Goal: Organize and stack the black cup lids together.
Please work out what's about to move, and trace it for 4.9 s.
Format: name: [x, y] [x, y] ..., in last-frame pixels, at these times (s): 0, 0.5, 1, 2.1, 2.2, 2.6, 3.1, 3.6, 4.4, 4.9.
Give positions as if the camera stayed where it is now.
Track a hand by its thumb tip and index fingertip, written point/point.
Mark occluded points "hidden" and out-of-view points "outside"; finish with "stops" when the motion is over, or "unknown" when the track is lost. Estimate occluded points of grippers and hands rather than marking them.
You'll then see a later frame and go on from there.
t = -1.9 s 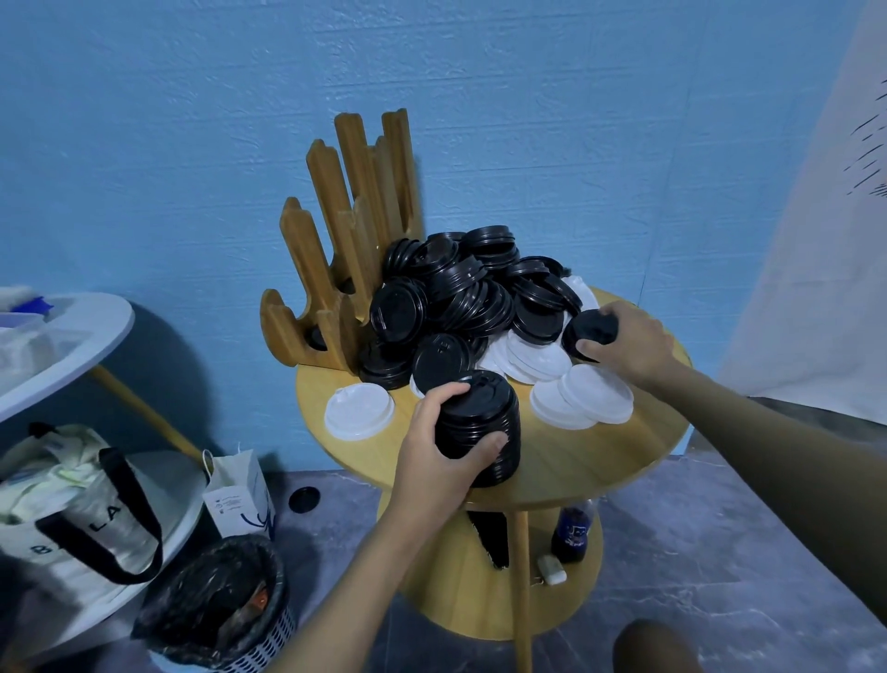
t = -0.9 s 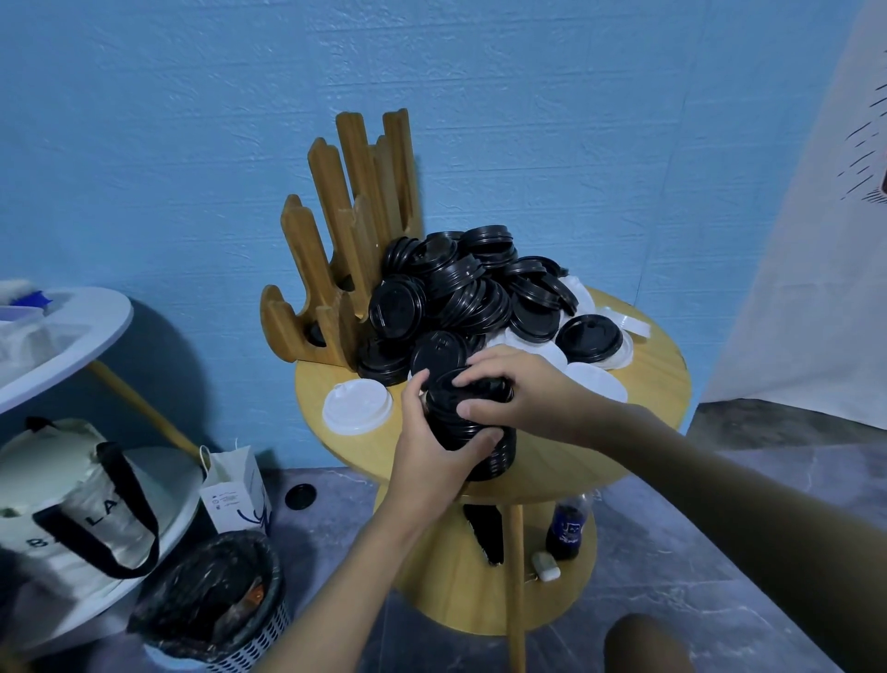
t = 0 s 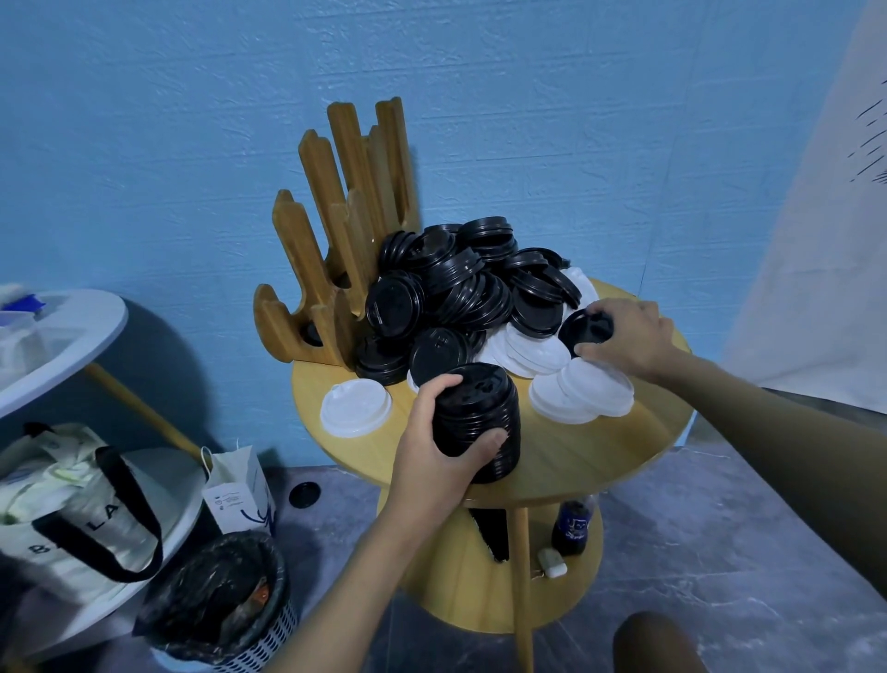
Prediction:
stack of black cup lids: [478, 423] [476, 423] [473, 428] [449, 422] stops
black cup lid: [588, 332] [598, 321] [472, 379] [441, 384] [441, 383] [440, 383] hidden hidden hidden hidden
black cup lid: hidden hidden hidden [449, 263] [451, 265] [459, 249] [444, 376] [443, 381] [444, 379] hidden
black cup lid: hidden hidden hidden hidden hidden hidden [449, 279] [449, 279] [452, 258] [437, 373]
left hand: [498, 433]/[462, 379] [502, 433]/[464, 378] [500, 433]/[434, 365] [476, 429]/[441, 378] [476, 429]/[439, 377] [479, 428]/[439, 376] [476, 433]/[399, 361] [474, 430]/[428, 375] [479, 428]/[431, 373] [474, 433]/[403, 363]
right hand: [579, 350]/[583, 316] [586, 340]/[599, 309] [475, 395]/[466, 373] [427, 275]/[447, 244] [425, 277]/[448, 259] [443, 265]/[476, 252] [446, 412]/[438, 378] [440, 338]/[445, 308] [440, 282]/[461, 252] [446, 408]/[431, 376]

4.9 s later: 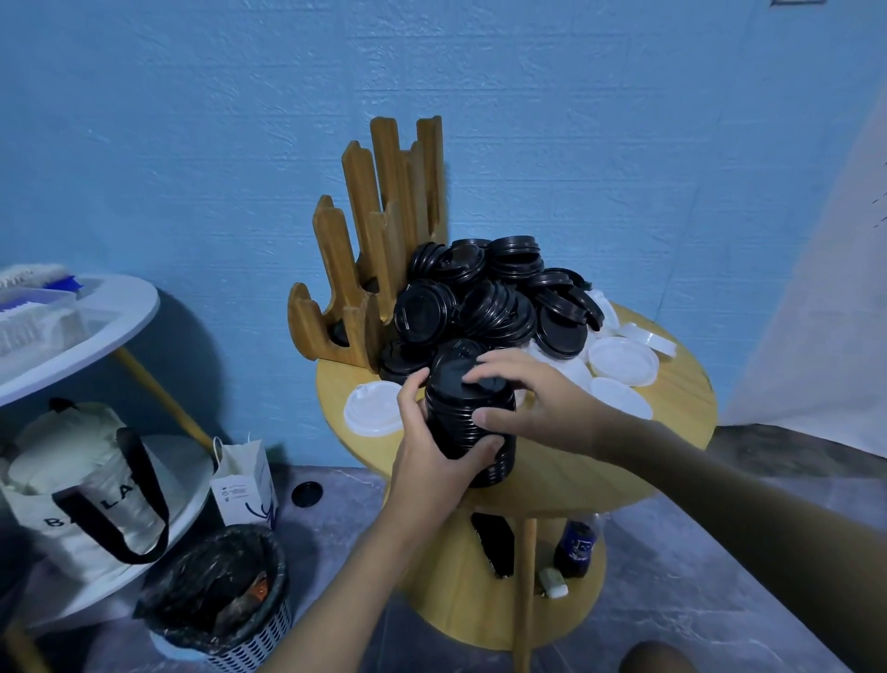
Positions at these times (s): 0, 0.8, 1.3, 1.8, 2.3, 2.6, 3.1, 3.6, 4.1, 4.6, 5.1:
black cup lid: [481, 305] [480, 305] [492, 287] [470, 374] [470, 381] [467, 378] [473, 381] [471, 379] hidden hidden hidden
black cup lid: hidden hidden hidden [489, 307] [489, 307] [489, 307] [489, 307] [494, 300] [474, 361] [472, 376] [470, 377]
left hand: [496, 441]/[432, 368] [501, 434]/[456, 377] [504, 436]/[458, 377] [495, 440]/[434, 362] [496, 439]/[445, 365] [497, 439]/[442, 361] [496, 438]/[452, 367] [500, 435]/[451, 364] [495, 443]/[425, 358] [495, 438]/[447, 363] [498, 438]/[447, 367]
right hand: [472, 414]/[460, 382] [461, 319]/[472, 283] [485, 302]/[496, 276] [478, 394]/[471, 372] [466, 398]/[460, 379] [487, 393]/[472, 388] [481, 359]/[479, 348] [484, 317]/[494, 289] [480, 385]/[470, 364] [468, 393]/[460, 375] [487, 327]/[497, 291]

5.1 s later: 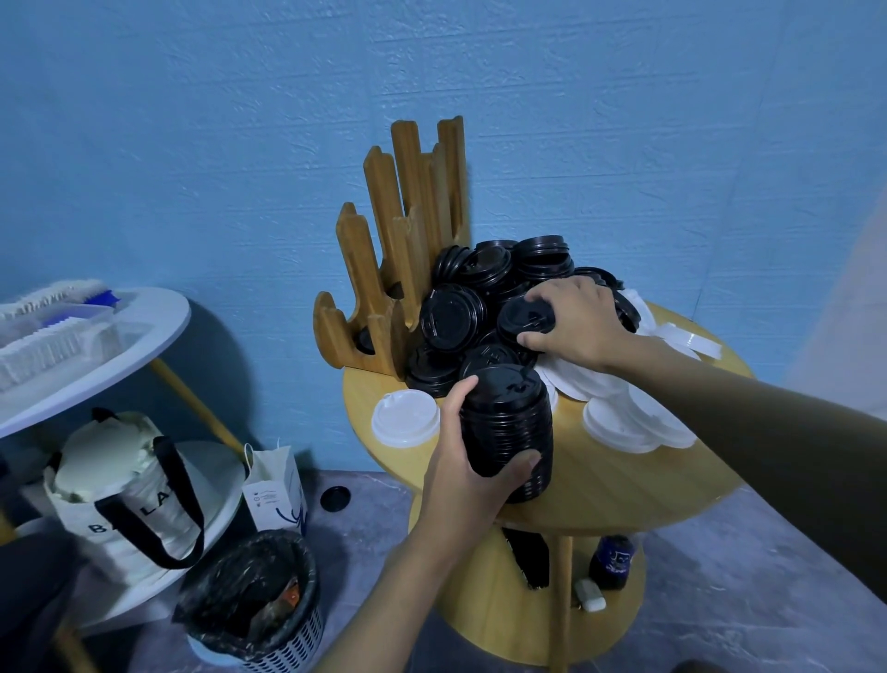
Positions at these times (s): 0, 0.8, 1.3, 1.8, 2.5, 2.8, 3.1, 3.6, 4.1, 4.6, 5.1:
stack of black cup lids: [506, 433] [506, 434] [495, 443] [491, 431] [491, 435] [485, 434] [476, 435] [465, 429] stops
black cup lid: [527, 316] [507, 373] [492, 389] [487, 385] hidden hidden hidden hidden hidden hidden hidden
black cup lid: hidden [536, 321] [536, 321] [528, 320] [497, 364] [479, 384] [472, 387] [459, 383] [459, 385] hidden hidden
black cup lid: hidden hidden hidden hidden hidden hidden hidden [496, 360] [504, 350] [477, 361] [466, 378]
left hand: [533, 451]/[477, 377] [530, 454]/[452, 365] [524, 449]/[474, 377] [520, 444]/[471, 378] [521, 444]/[453, 361] [514, 446]/[439, 356] [500, 452]/[457, 378] [486, 448]/[446, 377] [487, 446]/[449, 377] [495, 446]/[419, 352] [495, 447]/[453, 369]
right hand: [517, 333]/[526, 294] [510, 397]/[494, 372] [484, 415]/[479, 379] [523, 341]/[524, 293] [504, 384]/[488, 357] [479, 401]/[458, 377] [492, 360]/[483, 362] [489, 403]/[485, 364] [500, 377]/[509, 341] [484, 372]/[475, 352] [471, 367]/[462, 360]

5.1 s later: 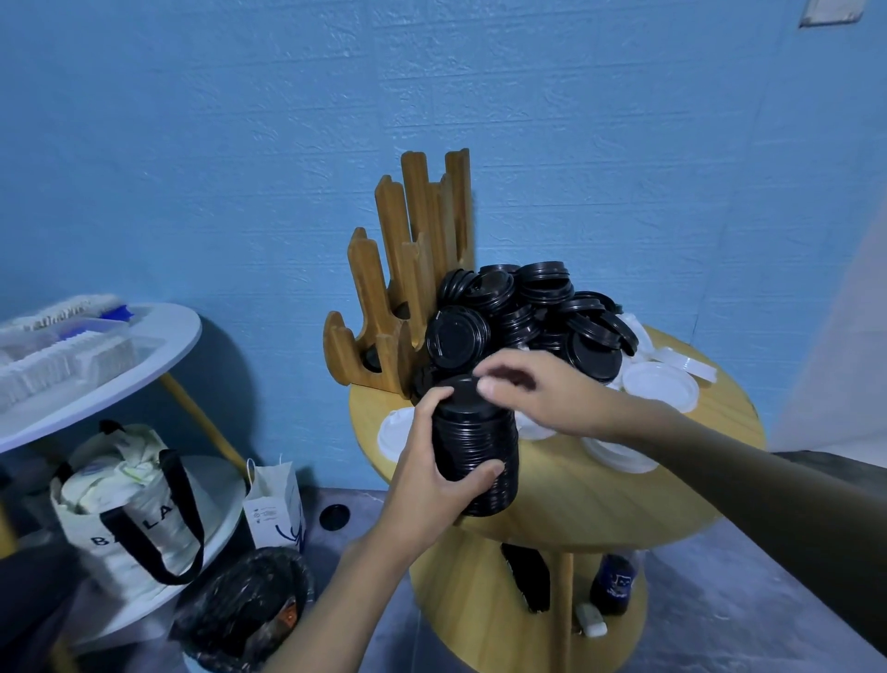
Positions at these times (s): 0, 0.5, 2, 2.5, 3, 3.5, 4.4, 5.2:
stack of black cup lids: [475, 445] [475, 442] [475, 444] [477, 443] [476, 443] [521, 447] [526, 432] [527, 433]
black cup lid: [453, 337] [452, 337] [471, 394] [472, 394] [473, 395] hidden hidden hidden
black cup lid: hidden hidden hidden [502, 367] [510, 354] [516, 393] [520, 385] [521, 385]
black cup lid: hidden hidden hidden hidden hidden hidden [588, 305] [582, 323]
left hand: [498, 463]/[459, 387] [500, 464]/[458, 391] [495, 463]/[458, 384] [495, 463]/[458, 385] [497, 464]/[459, 384] [546, 471]/[471, 364] [552, 461]/[525, 386] [552, 461]/[525, 384]
right hand: [476, 386]/[467, 379] [450, 368]/[447, 326] [483, 373]/[475, 372] [490, 386]/[495, 349] [500, 368]/[506, 344] [525, 409]/[510, 387] [560, 309]/[584, 286] [561, 328]/[589, 317]

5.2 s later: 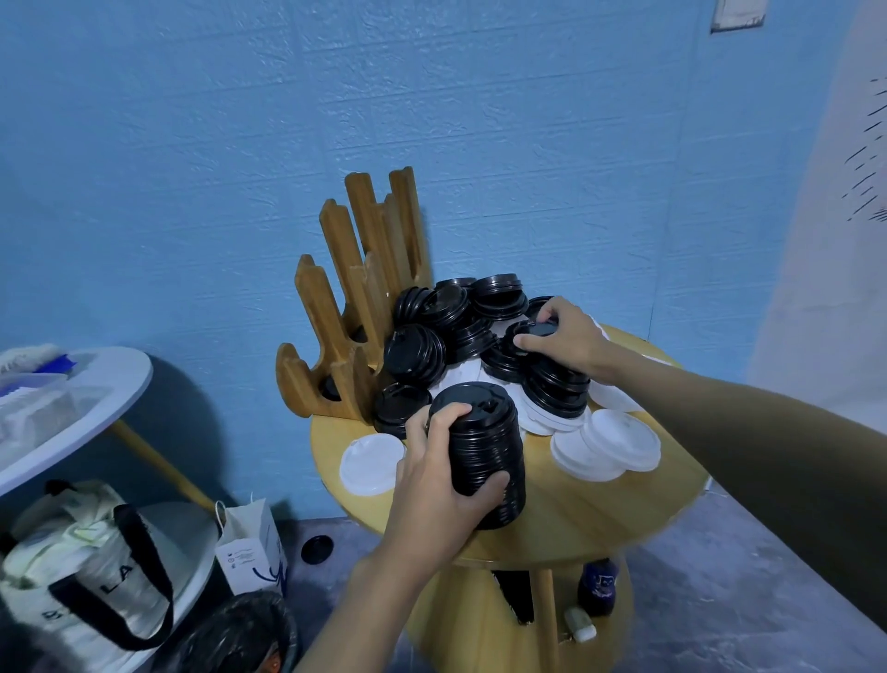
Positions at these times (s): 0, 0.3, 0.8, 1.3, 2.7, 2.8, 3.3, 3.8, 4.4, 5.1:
black cup lid: [534, 333] [536, 336] [477, 398] [473, 404] hidden hidden hidden hidden hidden hidden
black cup lid: hidden hidden hidden hidden hidden hidden [545, 411] [503, 365] [472, 397] [475, 395]
left hand: [509, 479]/[476, 405] [503, 458]/[469, 405] [490, 443]/[423, 387] [486, 447]/[457, 391] [486, 446]/[423, 377] [486, 446]/[439, 378] [485, 447]/[456, 393] [485, 446]/[436, 379] [486, 447]/[443, 374] [485, 446]/[458, 388]
right hand: [514, 339]/[540, 326] [523, 342]/[538, 322] [478, 414]/[476, 385] [466, 420]/[458, 391] [466, 414]/[456, 397] [465, 416]/[463, 394] [527, 426]/[536, 400] [502, 379]/[499, 354] [467, 415]/[463, 384] [556, 345]/[572, 348]

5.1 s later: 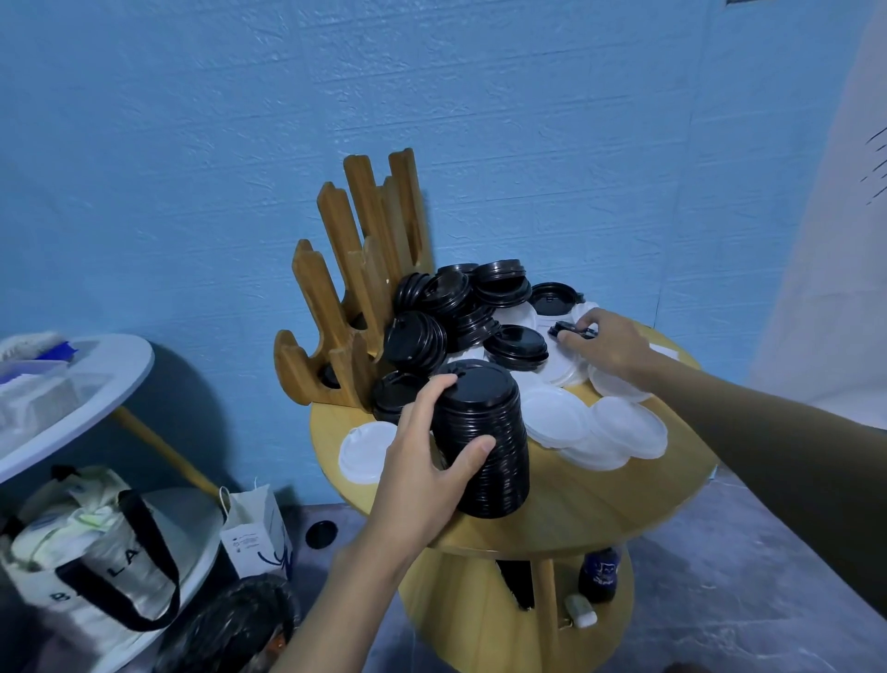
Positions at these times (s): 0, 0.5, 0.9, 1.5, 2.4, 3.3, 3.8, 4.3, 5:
black cup lid: [574, 330] [570, 342] [569, 344] [545, 315] [473, 380] [474, 380] hidden hidden hidden
black cup lid: [516, 343] [516, 343] [516, 343] [516, 343] hidden [542, 338] [469, 368] [474, 374] [477, 377]
left hand: [485, 435]/[458, 376] [486, 437]/[457, 376] [485, 437]/[458, 377] [486, 436]/[452, 369] [492, 439]/[456, 371] [487, 438]/[457, 373] [486, 440]/[423, 353] [494, 438]/[446, 355] [491, 438]/[453, 364]
right hand: [560, 331]/[576, 335] [552, 341]/[575, 331] [550, 349]/[571, 331] [536, 325]/[548, 296] [466, 386]/[455, 362] [529, 344]/[544, 332] [476, 388]/[465, 364] [474, 396]/[464, 369] [523, 375]/[523, 369]

